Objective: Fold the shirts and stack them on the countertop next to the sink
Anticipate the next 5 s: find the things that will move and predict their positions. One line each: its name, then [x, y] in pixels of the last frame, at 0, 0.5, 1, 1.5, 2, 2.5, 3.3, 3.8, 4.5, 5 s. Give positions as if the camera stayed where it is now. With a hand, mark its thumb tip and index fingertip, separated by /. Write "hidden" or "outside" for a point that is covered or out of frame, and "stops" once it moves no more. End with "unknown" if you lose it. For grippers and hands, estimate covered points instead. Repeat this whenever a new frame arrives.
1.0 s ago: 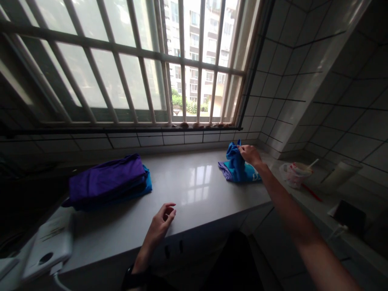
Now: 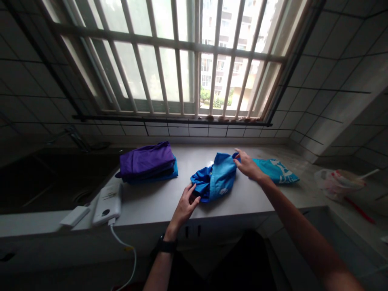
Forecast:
blue marathon T-shirt: [216, 179] [210, 183] [215, 199] [220, 203] [218, 201] [216, 199] [222, 208] [227, 224] [207, 205] [205, 208]
left hand: [199, 196]/[197, 184] [190, 192]/[182, 179] [195, 195]/[193, 184] [190, 196]/[193, 193] [197, 197]/[193, 187] [190, 191]/[192, 196] [197, 199]/[197, 205] [178, 179]/[179, 184] [173, 186]/[178, 187] [179, 199]/[180, 192]
right hand: [230, 158]/[230, 150] [227, 184]/[227, 184] [234, 206]/[230, 197] [244, 185]/[242, 183] [235, 212]/[227, 203] [243, 188]/[239, 190] [256, 190]/[250, 190] [253, 200]/[243, 187] [225, 190]/[227, 182] [223, 189]/[226, 181]

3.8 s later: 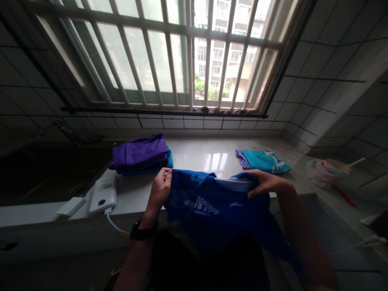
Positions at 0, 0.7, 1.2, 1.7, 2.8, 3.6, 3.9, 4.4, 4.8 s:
blue marathon T-shirt: [217, 210] [201, 195] [198, 198] [199, 198] [201, 194] stops
left hand: [171, 170]/[172, 174] [168, 177]/[173, 178] [174, 190]/[175, 183] [153, 183]/[155, 176] [193, 176]/[190, 166] [193, 172]/[189, 163] stops
right hand: [243, 188]/[235, 177] [219, 180]/[221, 173] [217, 179]/[221, 172] [218, 180]/[221, 172] [220, 170]/[221, 163] [213, 171]/[216, 165] [218, 172]/[219, 163] [254, 174]/[253, 175] [243, 164]/[240, 161]

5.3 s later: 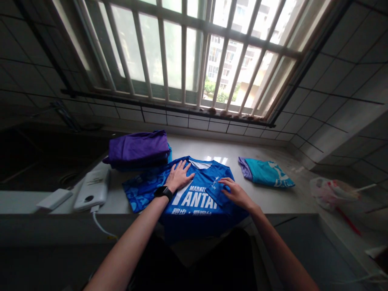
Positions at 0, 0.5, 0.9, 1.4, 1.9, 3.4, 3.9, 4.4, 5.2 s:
blue marathon T-shirt: [195, 198] [194, 197] [196, 198] [197, 197] [199, 198] [198, 192] [203, 192] [204, 193] [203, 190]
left hand: [193, 173]/[190, 164] [193, 173]/[190, 163] [193, 173]/[190, 163] [142, 181]/[135, 180] [166, 165]/[165, 168] [184, 148]/[186, 145] [172, 192]/[169, 191] [159, 195]/[161, 198] [182, 188]/[183, 178]
right hand: [222, 188]/[217, 183] [214, 174]/[211, 172] [210, 177]/[211, 168] [210, 176]/[210, 168] [210, 176]/[210, 168] [217, 157]/[217, 155] [239, 198]/[231, 194] [246, 214]/[243, 211] [229, 182]/[229, 175]

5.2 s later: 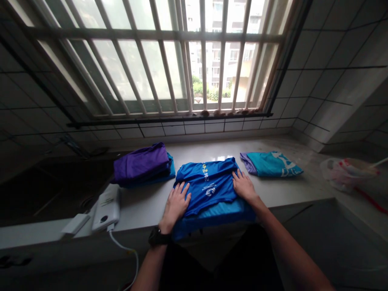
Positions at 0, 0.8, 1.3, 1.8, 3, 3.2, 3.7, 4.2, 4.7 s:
blue marathon T-shirt: [209, 192] [211, 192] [209, 188] [211, 189] [206, 192] [209, 194] [204, 188] [204, 190] [206, 185]
left hand: [188, 194]/[188, 185] [191, 198]/[190, 187] [193, 196]/[190, 188] [192, 208]/[192, 196] [186, 212]/[179, 202] [186, 209]/[182, 201] [186, 202]/[179, 194] [178, 222]/[186, 204] [186, 221]/[192, 206]
right hand: [234, 181]/[233, 173] [243, 187]/[248, 181] [233, 163]/[230, 157] [233, 205]/[230, 195] [235, 177]/[236, 177] [238, 176]/[244, 172] [221, 156]/[219, 149] [227, 175]/[225, 172] [223, 188]/[219, 180]

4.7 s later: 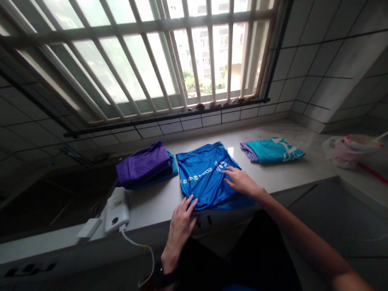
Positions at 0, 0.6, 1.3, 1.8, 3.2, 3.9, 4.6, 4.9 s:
blue marathon T-shirt: [210, 178] [213, 178] [212, 185] [211, 185] [207, 181] [213, 187] [214, 182] [214, 181]
left hand: [194, 214]/[198, 199] [195, 213]/[196, 200] [185, 216]/[195, 210] [187, 216]/[195, 210] [195, 193]/[190, 184] [189, 218]/[201, 204] [200, 178]/[195, 174] [210, 175]/[198, 172]
right hand: [226, 178]/[222, 172] [250, 202]/[244, 200] [252, 204]/[237, 196] [251, 202]/[240, 197] [231, 179]/[223, 174] [235, 214]/[218, 200] [230, 175]/[231, 167] [223, 176]/[227, 167]

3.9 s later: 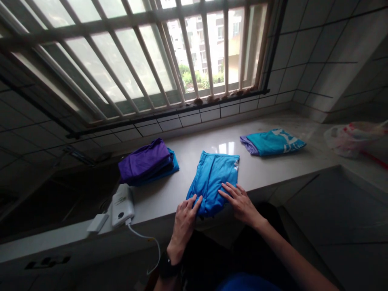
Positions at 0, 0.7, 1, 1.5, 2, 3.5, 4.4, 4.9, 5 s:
blue marathon T-shirt: [214, 181] [215, 176] [215, 175] [211, 169] [142, 155] [138, 163] [142, 163] stops
left hand: [191, 211]/[203, 198] [201, 173]/[196, 169] [210, 170]/[199, 167] [201, 160]/[198, 154] [132, 137]/[131, 143] [154, 151]/[155, 150] [158, 153]/[160, 149] stops
right hand: [236, 206]/[219, 193] [230, 168]/[231, 161] [224, 170]/[228, 160] [232, 165]/[230, 166] [232, 167]/[231, 166] [230, 167]/[229, 168] [230, 169]/[228, 170] stops

